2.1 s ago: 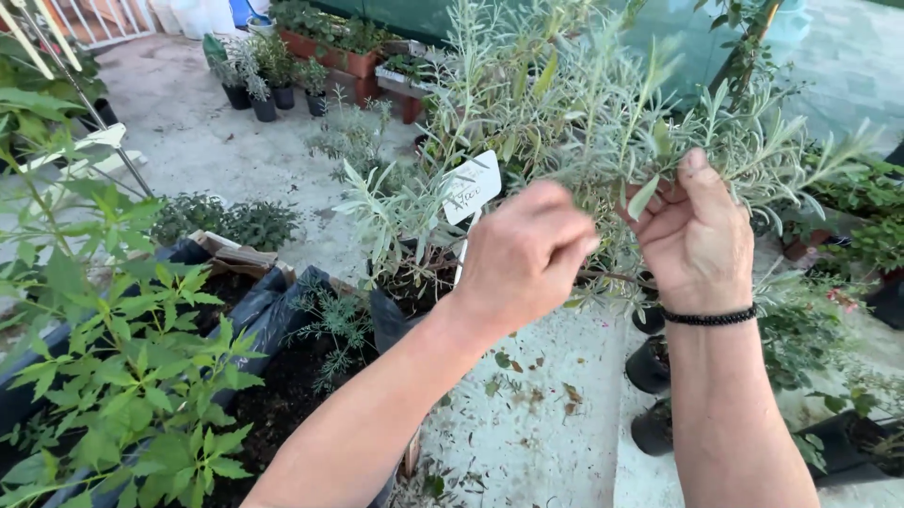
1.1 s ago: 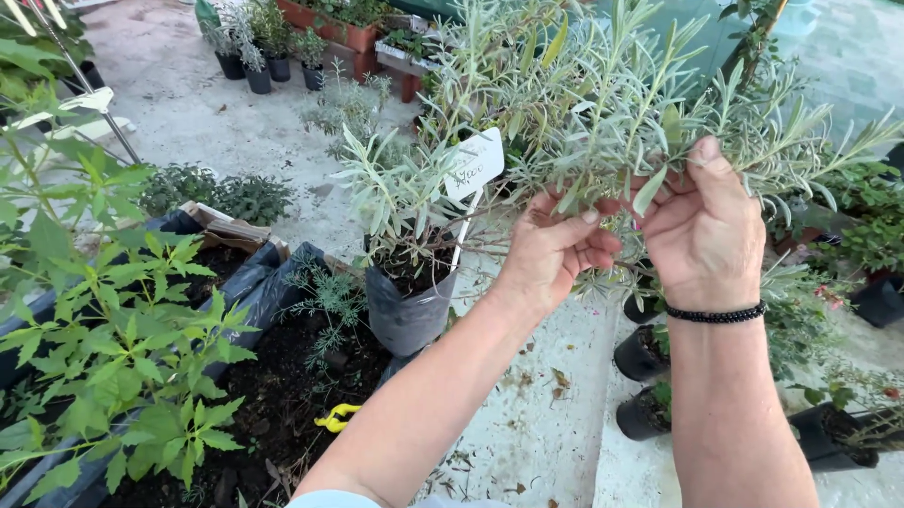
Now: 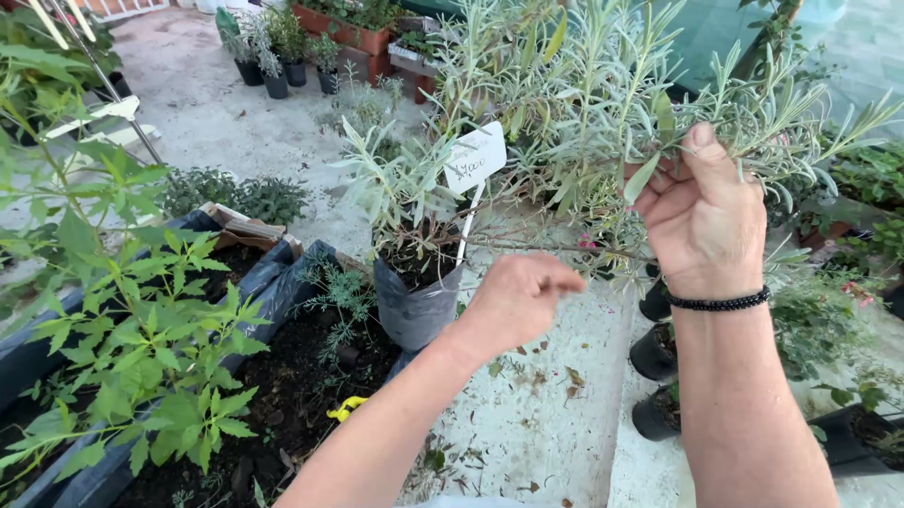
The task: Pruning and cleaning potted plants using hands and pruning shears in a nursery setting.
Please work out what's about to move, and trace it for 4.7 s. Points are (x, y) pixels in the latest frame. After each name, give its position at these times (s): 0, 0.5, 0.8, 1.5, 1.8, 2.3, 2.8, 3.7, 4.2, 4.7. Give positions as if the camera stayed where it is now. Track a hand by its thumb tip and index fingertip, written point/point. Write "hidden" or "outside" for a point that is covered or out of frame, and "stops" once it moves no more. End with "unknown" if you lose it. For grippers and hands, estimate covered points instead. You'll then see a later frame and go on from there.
left hand: (564, 294)/(589, 285) (576, 205)/(573, 205) (571, 216)/(572, 225) (501, 230)/(512, 214) (524, 186)/(520, 187) (508, 210)/(516, 209) (535, 168)/(553, 159) (481, 193)/(497, 200) (490, 189)/(516, 139) (481, 70)/(481, 40)
right hand: (696, 131)/(685, 140) (672, 146)/(668, 166) (676, 140)/(676, 168) (686, 133)/(683, 146) (685, 134)/(683, 147) (697, 129)/(684, 143) (704, 144)/(700, 155) (714, 152)/(712, 166) (729, 166)/(715, 174) (676, 196)/(597, 229)

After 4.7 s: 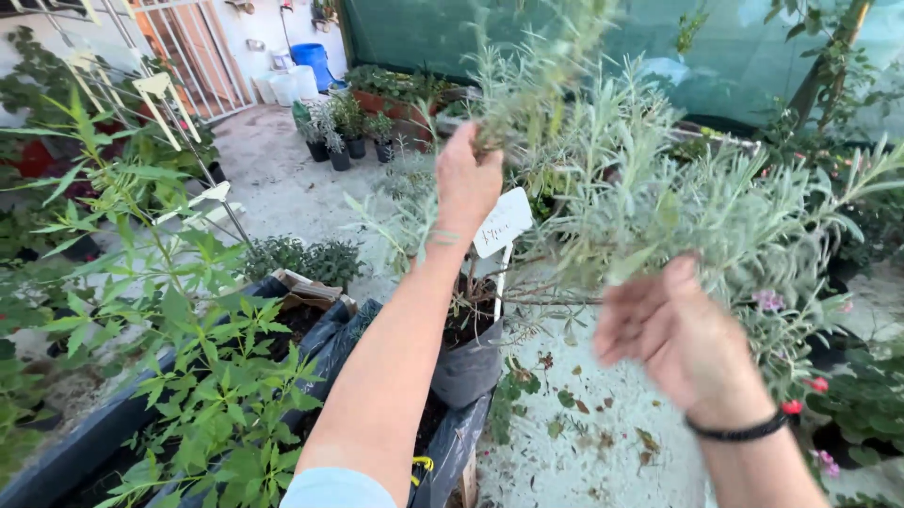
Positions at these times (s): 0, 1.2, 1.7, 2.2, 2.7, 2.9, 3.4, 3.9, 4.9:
left hand: (499, 154)/(497, 129) (478, 174)/(458, 121) (505, 234)/(500, 185) (526, 356)/(526, 323) (553, 328)/(553, 291) (551, 323)/(549, 304) (542, 334)/(548, 299) (413, 326)/(404, 314) (437, 321)/(427, 321)
right hand: (680, 265)/(609, 297) (487, 283)/(471, 274) (538, 390)/(535, 396) (615, 334)/(606, 343) (579, 336)/(577, 329) (589, 366)/(582, 364) (642, 349)/(632, 351) (547, 382)/(548, 366) (492, 355)/(501, 316)

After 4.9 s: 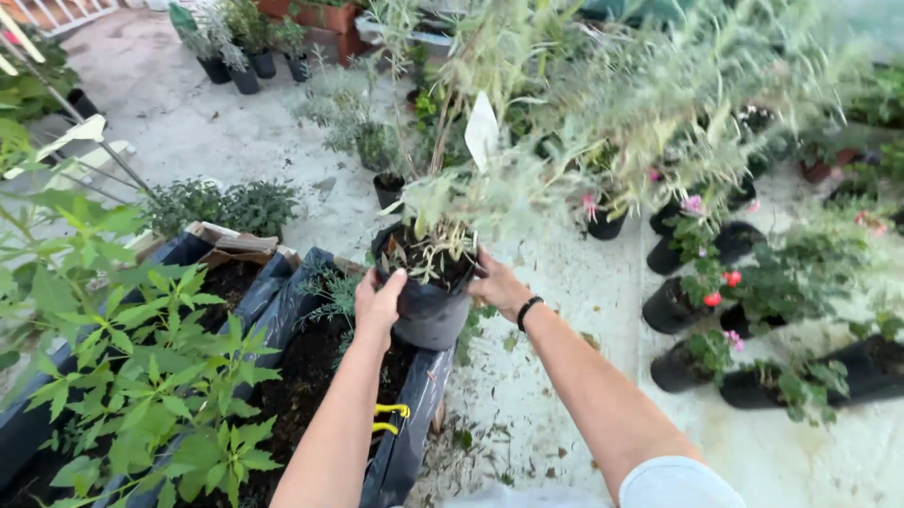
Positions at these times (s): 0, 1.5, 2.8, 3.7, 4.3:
yellow pruning shears: (387, 418) (387, 418) (387, 418) (387, 418) (353, 431)
left hand: (402, 269)/(389, 269) (408, 274)/(390, 267) (507, 285)/(515, 282) (414, 421)/(388, 407) (347, 491)/(353, 437)
right hand: (464, 297)/(469, 254) (637, 201)/(625, 203) (595, 270)/(590, 269) (445, 411)/(443, 415) (422, 411)/(414, 427)

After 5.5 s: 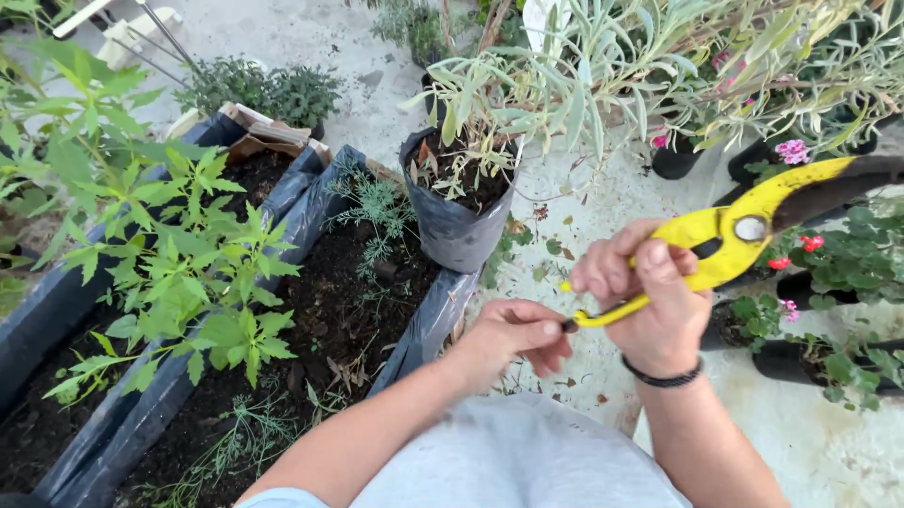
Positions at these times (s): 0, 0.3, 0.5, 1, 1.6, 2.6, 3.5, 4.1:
yellow pruning shears: (727, 237) (652, 279) (581, 274) (571, 279) (526, 234) (508, 238) (508, 214) (514, 212)
left hand: (556, 321)/(557, 324) (523, 201)/(554, 161) (533, 179)/(553, 160) (481, 232)/(493, 220) (458, 241)/(465, 228) (385, 207)/(404, 203) (450, 159)/(452, 165) (449, 176)/(453, 179)
right hand: (655, 246)/(621, 251) (608, 311)/(583, 279) (560, 299)/(550, 302) (545, 293)/(545, 315) (511, 254)/(522, 269) (499, 254)/(509, 269) (492, 233)/(502, 252) (503, 238)/(514, 255)

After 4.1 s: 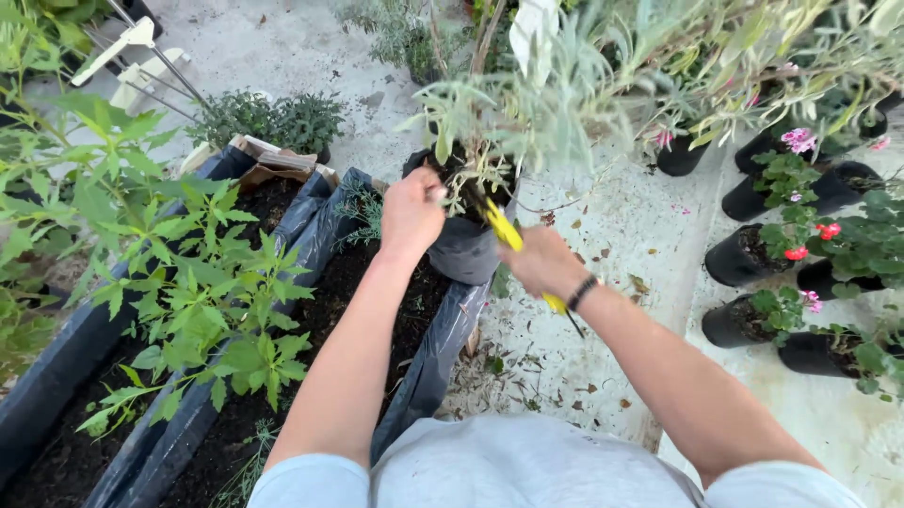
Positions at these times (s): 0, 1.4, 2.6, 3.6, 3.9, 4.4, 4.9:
yellow pruning shears: (506, 230) (545, 271) (451, 246) (448, 249) (429, 251) (400, 279) (507, 294)
left hand: (441, 199)/(445, 202) (516, 285)/(512, 269) (481, 265)/(471, 224) (478, 271)/(468, 222) (455, 275)/(453, 227) (434, 283)/(413, 241) (352, 199)/(348, 205)
right hand: (498, 255)/(511, 270) (521, 296)/(529, 297) (572, 108)/(563, 111) (608, 129)/(582, 127) (563, 207)/(549, 201) (375, 361)/(404, 257) (489, 326)/(487, 304)

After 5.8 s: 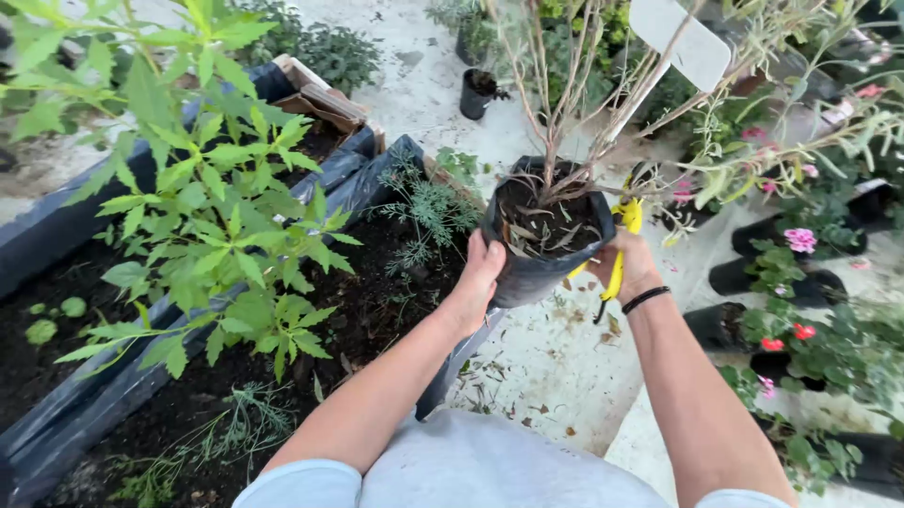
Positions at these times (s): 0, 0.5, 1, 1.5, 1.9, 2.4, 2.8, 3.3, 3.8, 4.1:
yellow pruning shears: (627, 226) (630, 218) (618, 299) (582, 235) (578, 228) (573, 241) (567, 233) (564, 234) (633, 265) (639, 229)
left hand: (503, 234)/(485, 219) (533, 249)/(507, 234) (529, 189)/(520, 163) (521, 181)/(527, 177) (523, 187)/(529, 183) (520, 178)/(532, 164) (522, 175)/(527, 175) (524, 179)/(525, 181) (480, 175)/(488, 171) (481, 191)/(487, 184)
right hand: (601, 244)/(594, 229) (608, 235)/(603, 231) (599, 328)/(603, 337) (573, 265)/(578, 279) (566, 258)/(574, 272) (559, 267)/(561, 292) (555, 257)/(554, 286) (553, 258)/(556, 278) (601, 271)/(596, 288) (611, 226)/(624, 236)

